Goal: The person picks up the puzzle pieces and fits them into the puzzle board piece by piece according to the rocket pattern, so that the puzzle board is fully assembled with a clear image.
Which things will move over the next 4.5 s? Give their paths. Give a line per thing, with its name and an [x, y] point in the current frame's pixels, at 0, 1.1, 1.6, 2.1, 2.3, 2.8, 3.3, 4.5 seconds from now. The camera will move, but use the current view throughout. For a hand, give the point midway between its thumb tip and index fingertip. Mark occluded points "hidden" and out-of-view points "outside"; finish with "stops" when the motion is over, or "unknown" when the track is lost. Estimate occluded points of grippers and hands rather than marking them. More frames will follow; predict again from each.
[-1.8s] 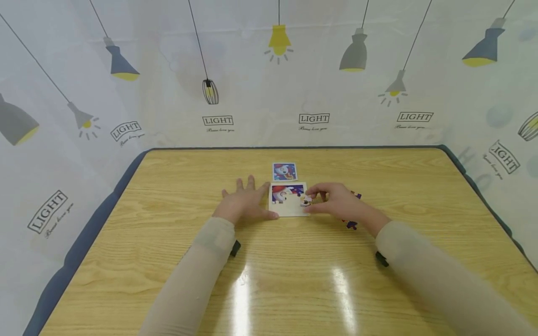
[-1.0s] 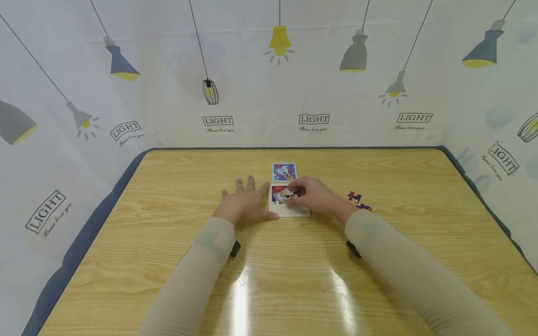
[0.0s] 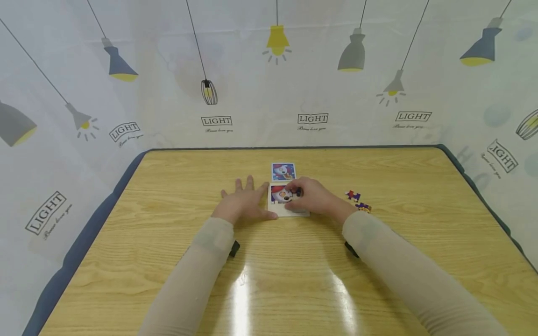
right hand: [285, 197] [285, 197] [285, 197] [285, 197] [285, 197] [304, 180] [339, 173] [351, 193]

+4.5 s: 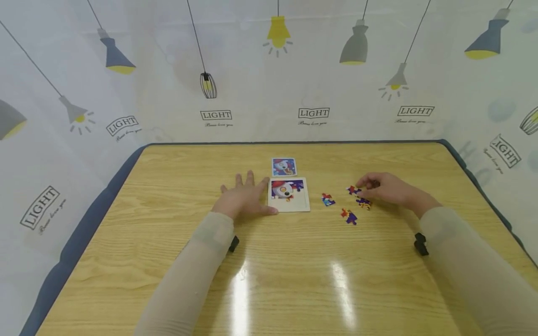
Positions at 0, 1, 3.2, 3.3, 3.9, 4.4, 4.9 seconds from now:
red and purple puzzle piece: [354, 190] [354, 190] [318, 189] [311, 189] [300, 189] stops
right hand: [352, 189] [353, 188] [320, 189] [313, 189] [301, 189] stops

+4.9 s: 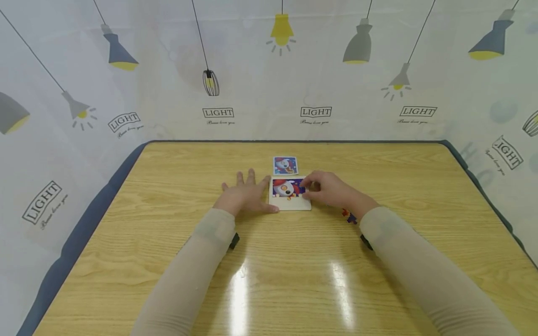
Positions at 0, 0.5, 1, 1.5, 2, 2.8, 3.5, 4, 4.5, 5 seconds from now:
red and light blue puzzle piece: hidden hidden hidden [328, 199] [327, 199] [309, 193] [283, 195] [279, 200] stops
right hand: [300, 191] [299, 193] [298, 190] [322, 193] [323, 196] [307, 192] [282, 196] [279, 200] stops

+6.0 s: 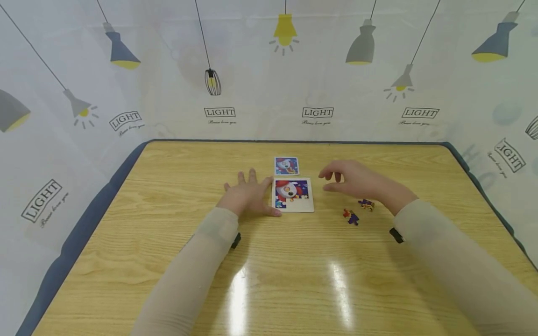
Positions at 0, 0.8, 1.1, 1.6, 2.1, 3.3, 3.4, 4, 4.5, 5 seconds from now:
purple and orange puzzle piece: [351, 217] [351, 217] [351, 217] [345, 218] [345, 217] [337, 212] [334, 212] [313, 208] [303, 204] [293, 204]
right hand: [319, 182] [344, 196] [344, 213] [341, 217] [344, 215] [337, 214] [335, 213] [316, 208] [306, 206] [297, 205]

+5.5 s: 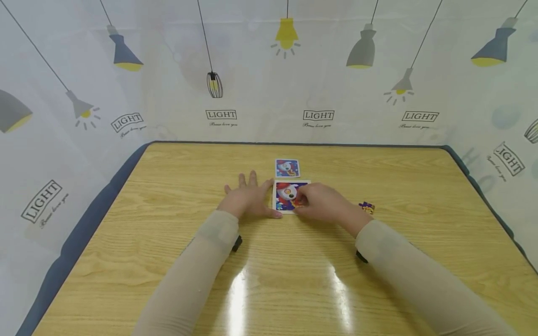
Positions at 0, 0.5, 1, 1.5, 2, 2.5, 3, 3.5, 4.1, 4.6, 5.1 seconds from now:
right hand: [296, 206] [294, 205] [295, 205] [289, 205] [289, 206] [289, 206] [295, 199] [350, 193] [361, 202] [358, 202] [355, 203]

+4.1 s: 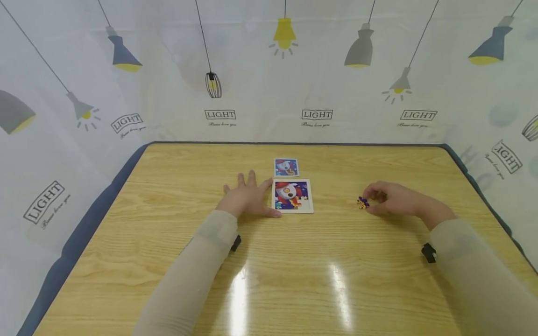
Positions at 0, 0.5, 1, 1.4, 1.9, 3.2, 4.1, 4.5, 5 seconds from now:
yellow and purple puzzle piece: [363, 203] [363, 202] [358, 203] [333, 203] [305, 201] [302, 203] stops
right hand: [359, 201] [357, 201] [353, 202] [330, 202] [306, 198] stops

